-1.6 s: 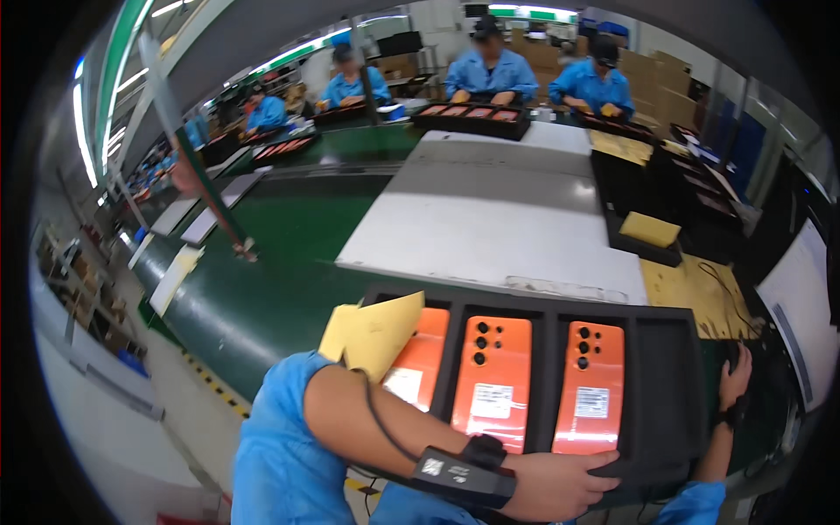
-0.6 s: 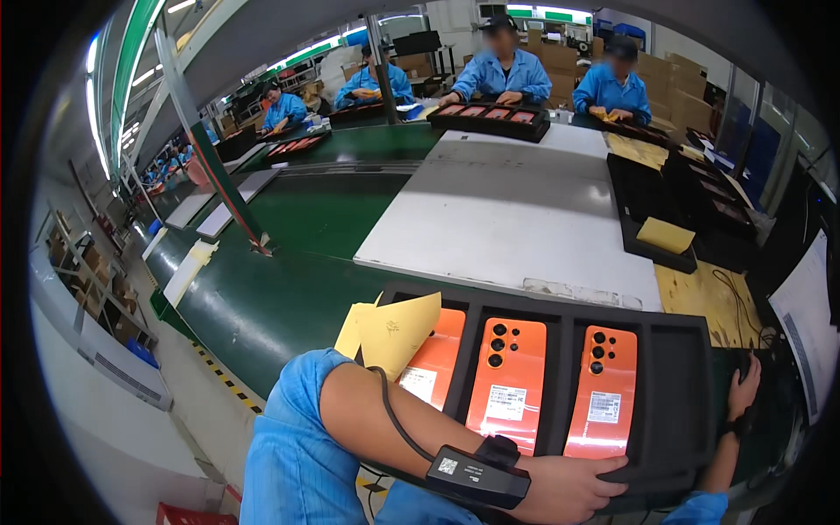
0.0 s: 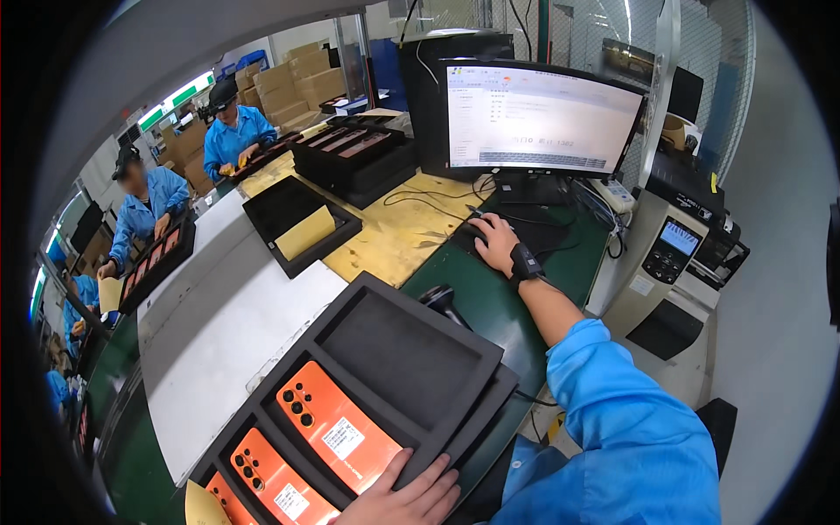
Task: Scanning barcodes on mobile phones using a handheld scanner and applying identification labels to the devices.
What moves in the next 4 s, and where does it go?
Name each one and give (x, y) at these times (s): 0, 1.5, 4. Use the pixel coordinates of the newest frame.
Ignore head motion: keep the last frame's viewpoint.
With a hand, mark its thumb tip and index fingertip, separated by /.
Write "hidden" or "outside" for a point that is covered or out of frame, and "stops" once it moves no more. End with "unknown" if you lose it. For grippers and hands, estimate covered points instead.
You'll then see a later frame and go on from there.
black handheld barcode scanner: (444, 304) (529, 253) outside
left hand: (435, 517)/(452, 486) (440, 513)/(447, 486) (502, 488)/(499, 477)
right hand: (478, 241)/(473, 221) (525, 264)/(494, 258) outside

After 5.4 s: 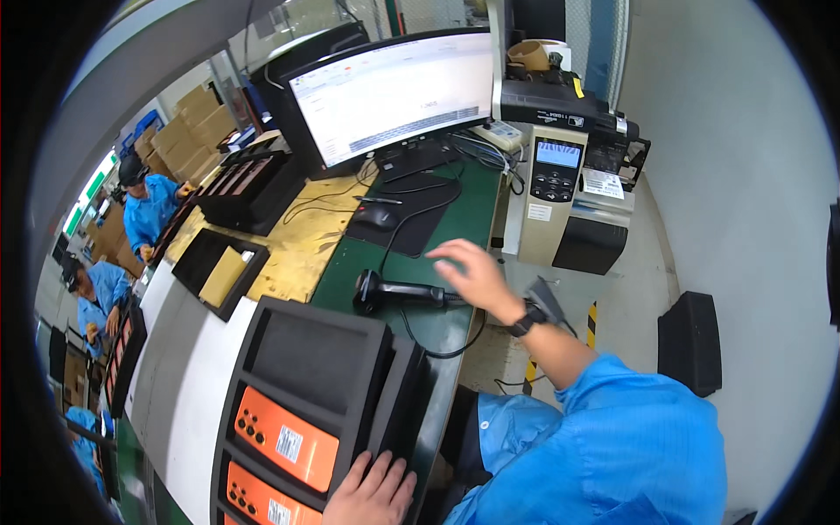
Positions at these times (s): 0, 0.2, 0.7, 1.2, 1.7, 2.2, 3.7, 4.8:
white barcode label: (602, 184) (602, 184) (602, 184) (628, 188) (607, 210) (602, 223) (579, 255) (244, 298)
white barcode label: hidden hidden hidden hidden (609, 183) (604, 192) (592, 222) (183, 285)
left hand: (407, 497)/(411, 472) (405, 500)/(415, 473) (403, 508)/(414, 479) (410, 501)/(415, 471) (404, 501)/(411, 475) (407, 506)/(415, 482) (403, 502)/(411, 477) (242, 487)/(242, 464)
right hand: (444, 266)/(439, 259) (546, 240)/(535, 243) (627, 213)/(617, 210) (650, 200)/(639, 197) (637, 203)/(622, 205) (628, 209)/(614, 206) (598, 243)/(591, 240) (229, 251)/(226, 242)

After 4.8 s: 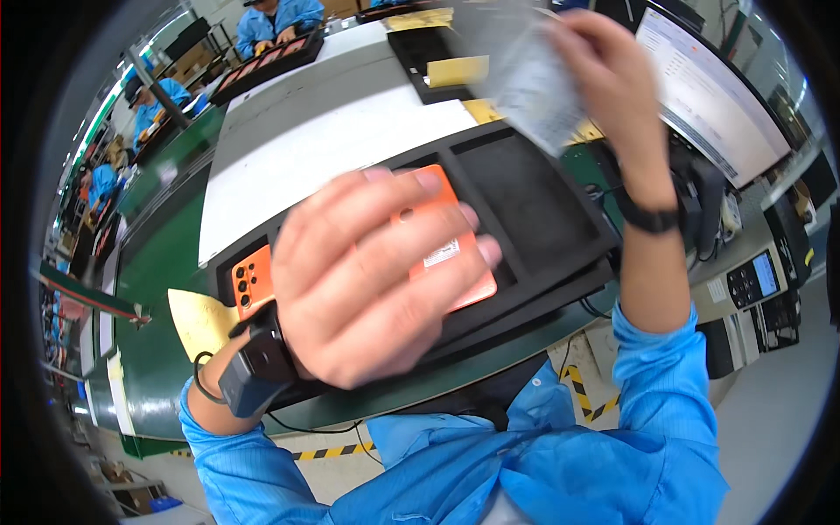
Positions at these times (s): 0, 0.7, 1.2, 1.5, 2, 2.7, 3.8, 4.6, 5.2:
white barcode label: (541, 102) (386, 166) (388, 176) (390, 173) (404, 104) (403, 118) (459, 199) stops
white barcode label: (496, 33) (420, 112) (366, 184) (353, 182) (381, 385) (447, 360) (370, 195) (392, 167) (448, 83)
white barcode label: hidden hidden (229, 206) (253, 227) (296, 260) (350, 298) (332, 244) (325, 239) (319, 236)
left hand: (405, 259)/(478, 240) (359, 160)/(355, 158) (347, 150)/(344, 140) (339, 152)/(336, 142) (374, 286)/(374, 281) (476, 309)/(482, 288) (357, 141)/(339, 166) (351, 160)/(346, 156) (293, 172)/(298, 188)
right hand: (583, 63)/(581, 53) (379, 143)/(383, 136) (365, 133)/(372, 140) (371, 128)/(375, 143) (431, 81)/(420, 70) (429, 85)/(428, 87) (393, 147)/(383, 149) (378, 137)/(378, 129) (455, 67)/(450, 57)

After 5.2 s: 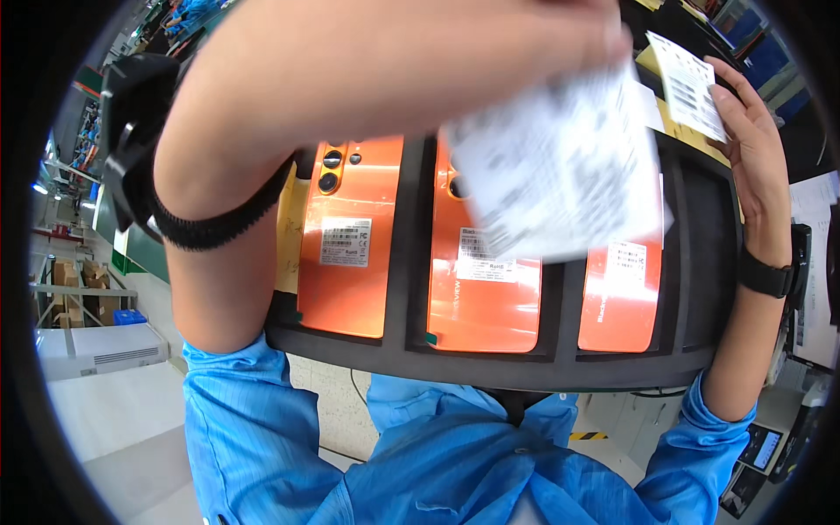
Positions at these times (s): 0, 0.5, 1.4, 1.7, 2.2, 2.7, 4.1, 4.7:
black foam tray with four slots: (551, 269) (551, 269) (551, 269) (551, 269) (551, 269) (551, 269) (525, 231) (498, 179)
orange smartphone: (625, 262) (625, 262) (625, 262) (625, 262) (625, 262) (625, 262) (627, 250) (584, 185)
orange smartphone: (486, 256) (483, 233) (463, 196) (469, 190) (477, 236) (477, 236) (504, 214) (414, 152)
orange smartphone: (348, 236) (348, 236) (348, 236) (348, 236) (348, 236) (365, 225) (357, 214) (276, 166)
yellow paper note: (289, 230) (289, 230) (289, 230) (289, 230) (289, 230) (289, 230) (244, 189) (175, 149)
white barcode label: (662, 216) (662, 216) hidden hidden hidden hidden (669, 211) (623, 151)
white barcode label: (688, 87) (611, 102) (574, 157) (518, 175) (542, 195) (542, 195) (548, 190) (481, 138)
white barcode label: (558, 171) (472, 403) (511, 397) (506, 392) (547, 56) (555, 70) (402, 150) (335, 118)
left hand: (590, 60)/(559, 82) (486, 383)/(474, 369) (496, 352)/(468, 353) (499, 345)/(482, 344) (364, 120)/(364, 130) (364, 252)/(398, 225) (280, 328)/(283, 269) (225, 210)/(251, 195)
right hand: (715, 85)/(704, 67) (664, 98)/(647, 75) (623, 133)/(606, 118) (533, 141)/(520, 119) (593, 65)/(576, 72) (596, 74)/(576, 76) (752, 287)/(750, 259) (757, 283)/(745, 236)

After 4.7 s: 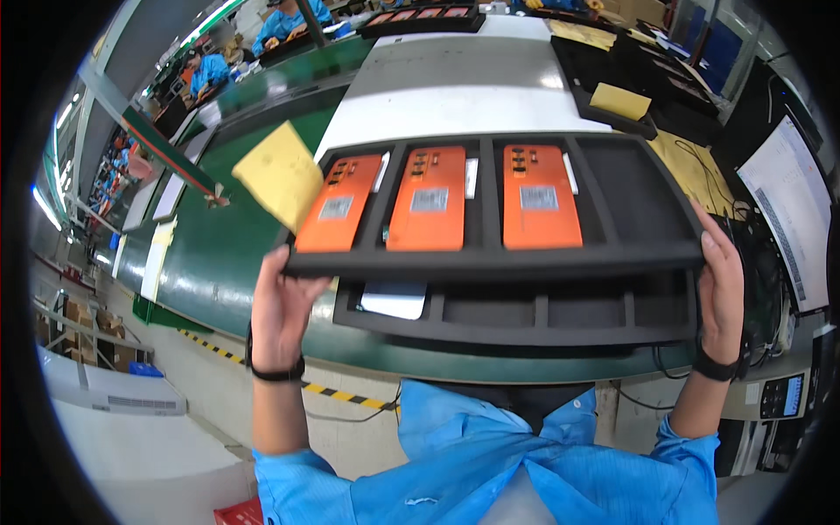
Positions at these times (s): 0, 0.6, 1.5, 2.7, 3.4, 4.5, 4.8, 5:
black foam tray with four slots: (486, 203) (420, 105) hidden hidden (430, 119) stops
black foam tray with short dividers: (512, 308) (512, 308) (543, 213) (362, 138) hidden (584, 260) stops
orange smartphone: (539, 196) (447, 97) hidden hidden (452, 110) stops
orange smartphone: (429, 197) (386, 98) (398, 120) stops
orange smartphone: (339, 203) (330, 105) (352, 132) stops
light blue smartphone: (394, 297) (394, 297) (389, 218) (220, 155) hidden (425, 231) stops
yellow paper note: (280, 176) (290, 89) (313, 133) stops
yellow paper note: hidden (351, 221) (337, 179) (183, 139) hidden (354, 199) stops
white barcode label: (471, 177) (405, 93) hidden hidden hidden hidden hidden hidden
left hand: (281, 245)/(302, 236) (302, 129)/(311, 128) (316, 241)/(321, 203) (197, 207)/(211, 163) (170, 171)/(182, 137) (398, 396)/(418, 406) (551, 445)/(566, 432) (554, 451)/(573, 444)
right hand: (707, 234)/(691, 206) (767, 324)/(758, 300) (750, 236)/(744, 201) (640, 318)/(640, 283) (615, 332)/(607, 329) (713, 248)/(723, 233) (711, 244)/(721, 227) (711, 242)/(721, 227)

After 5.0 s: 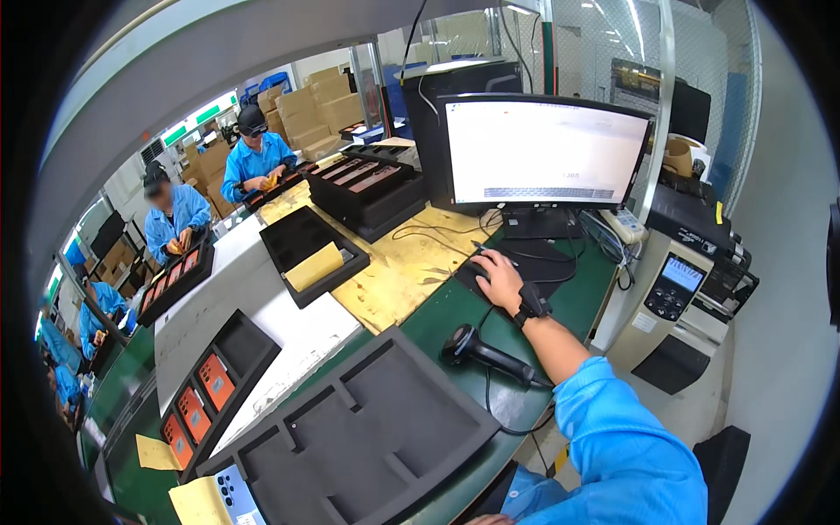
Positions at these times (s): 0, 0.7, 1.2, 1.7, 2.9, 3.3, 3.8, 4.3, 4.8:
left hand: outside outside outside outside outside outside outside outside/(504, 519) (511, 521)/(512, 513)
right hand: (478, 279)/(474, 259) (481, 281)/(477, 260) (484, 281)/(482, 258) (483, 281)/(483, 257) (484, 283)/(477, 263) (484, 283)/(477, 264) (483, 281)/(477, 262) (495, 263)/(495, 248) (532, 309)/(530, 301)

